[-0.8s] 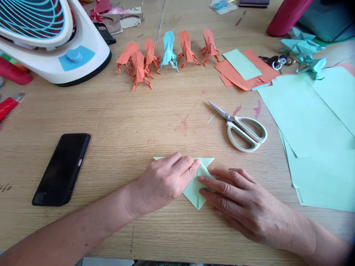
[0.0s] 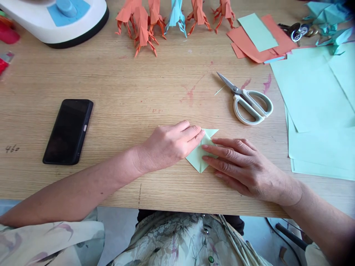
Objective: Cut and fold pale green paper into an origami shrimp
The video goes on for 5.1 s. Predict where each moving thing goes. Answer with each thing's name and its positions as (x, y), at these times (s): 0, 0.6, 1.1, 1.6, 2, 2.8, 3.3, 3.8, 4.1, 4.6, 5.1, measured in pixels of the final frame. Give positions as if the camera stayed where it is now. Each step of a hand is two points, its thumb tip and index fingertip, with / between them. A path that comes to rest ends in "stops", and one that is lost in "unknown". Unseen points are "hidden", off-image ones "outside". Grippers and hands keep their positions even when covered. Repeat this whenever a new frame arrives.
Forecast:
left hand: (193, 138)/(204, 134) (193, 141)/(204, 134) (192, 144)/(207, 135) (191, 143)/(200, 139) (189, 147)/(202, 141) (193, 151)/(206, 144) (201, 162)/(206, 147) (206, 166)/(206, 148) (205, 168)/(205, 150) (205, 166)/(204, 148) (201, 167)/(203, 148)
right hand: (219, 170)/(204, 160) (218, 170)/(204, 161) (219, 171)/(204, 161) (218, 172)/(203, 164) (219, 172)/(202, 165) (219, 172)/(205, 165) (219, 173)/(211, 173) (222, 164)/(208, 154) (217, 153)/(205, 140) (215, 153)/(208, 142) (228, 153)/(214, 139)

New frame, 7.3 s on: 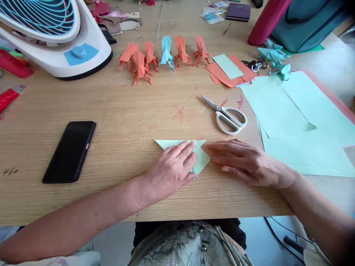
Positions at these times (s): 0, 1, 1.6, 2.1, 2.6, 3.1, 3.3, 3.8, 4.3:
left hand: (196, 174)/(194, 157) (198, 172)/(198, 151) (197, 171)/(197, 154) (199, 172)/(198, 154) (197, 173)/(198, 155) (196, 174)/(199, 156) (196, 174)/(200, 156) (190, 163)/(199, 153) (189, 164)/(198, 149)
right hand: (225, 169)/(212, 162) (209, 164)/(198, 149) (207, 161)/(196, 147) (209, 161)/(197, 148) (216, 166)/(204, 155) (220, 168)/(211, 164) (220, 171)/(211, 165) (222, 165)/(214, 162) (210, 172)/(198, 165)

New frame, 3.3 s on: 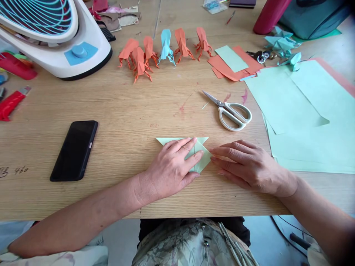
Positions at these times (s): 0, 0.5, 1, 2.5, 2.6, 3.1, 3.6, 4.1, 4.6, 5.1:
left hand: (199, 172)/(202, 154) (192, 161)/(201, 151) (190, 162)/(200, 147) (186, 145)/(179, 135) (188, 145)/(180, 137) (190, 140)/(179, 141) (190, 139)/(185, 139) (192, 139)/(185, 138) (183, 139)/(180, 140) (181, 152)/(188, 151)
right hand: (222, 169)/(214, 163) (224, 163)/(216, 160) (212, 170)/(200, 163) (201, 164)/(194, 157) (204, 160)/(194, 157) (204, 155)/(193, 148) (205, 151)/(197, 148) (201, 153)/(199, 150) (202, 152)/(197, 148) (206, 151)/(197, 144)

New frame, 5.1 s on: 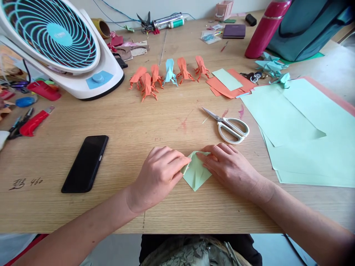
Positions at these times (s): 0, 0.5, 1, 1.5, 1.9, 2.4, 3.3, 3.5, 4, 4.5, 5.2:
left hand: (184, 165)/(190, 164) (190, 178)/(199, 175) (192, 181)/(199, 180) (191, 183)/(200, 182) stops
right hand: (207, 164)/(198, 157) (209, 162)/(199, 156) (209, 161)/(198, 157) (214, 176)/(202, 177) (215, 181)/(203, 180) (215, 185)/(204, 185) (217, 188)/(209, 185) (216, 188)/(210, 186) (217, 188)/(211, 187) (220, 193)/(205, 188) (223, 199)/(207, 191)

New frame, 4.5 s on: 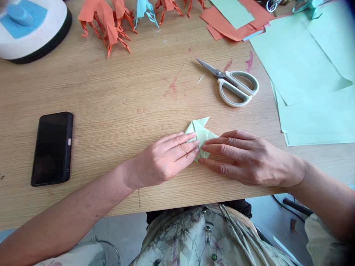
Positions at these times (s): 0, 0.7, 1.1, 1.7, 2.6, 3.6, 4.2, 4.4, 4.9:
left hand: (189, 159)/(200, 154) (189, 157)/(199, 155) (189, 158)/(198, 156) (190, 158)/(198, 155) (180, 148)/(192, 138) (181, 152)/(193, 138) (184, 160)/(198, 145) stops
right hand: (220, 165)/(203, 162) (224, 171)/(205, 165) (224, 171)/(204, 161) (224, 171)/(201, 163) (220, 171)/(202, 164) (220, 172)/(203, 164) (222, 164)/(207, 159) stops

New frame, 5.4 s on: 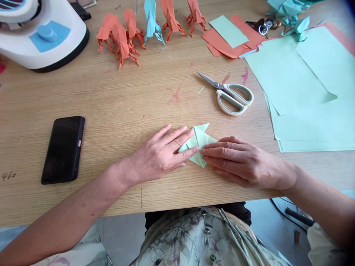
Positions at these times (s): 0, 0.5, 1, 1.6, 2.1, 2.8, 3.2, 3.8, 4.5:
left hand: (184, 161)/(198, 150) (183, 160)/(197, 150) (185, 160)/(193, 139) (190, 160)/(194, 138) (192, 161)/(195, 138) (193, 168)/(200, 142) (193, 169)/(199, 142) (193, 167)/(197, 145) (192, 160)/(192, 135)
right hand: (219, 169)/(207, 167) (217, 174)/(202, 165) (216, 173)/(200, 164) (216, 173)/(200, 164) (217, 173)/(201, 165) (216, 173)/(201, 164) (212, 135)/(194, 131) (211, 142)/(191, 139) (207, 144)/(194, 139)

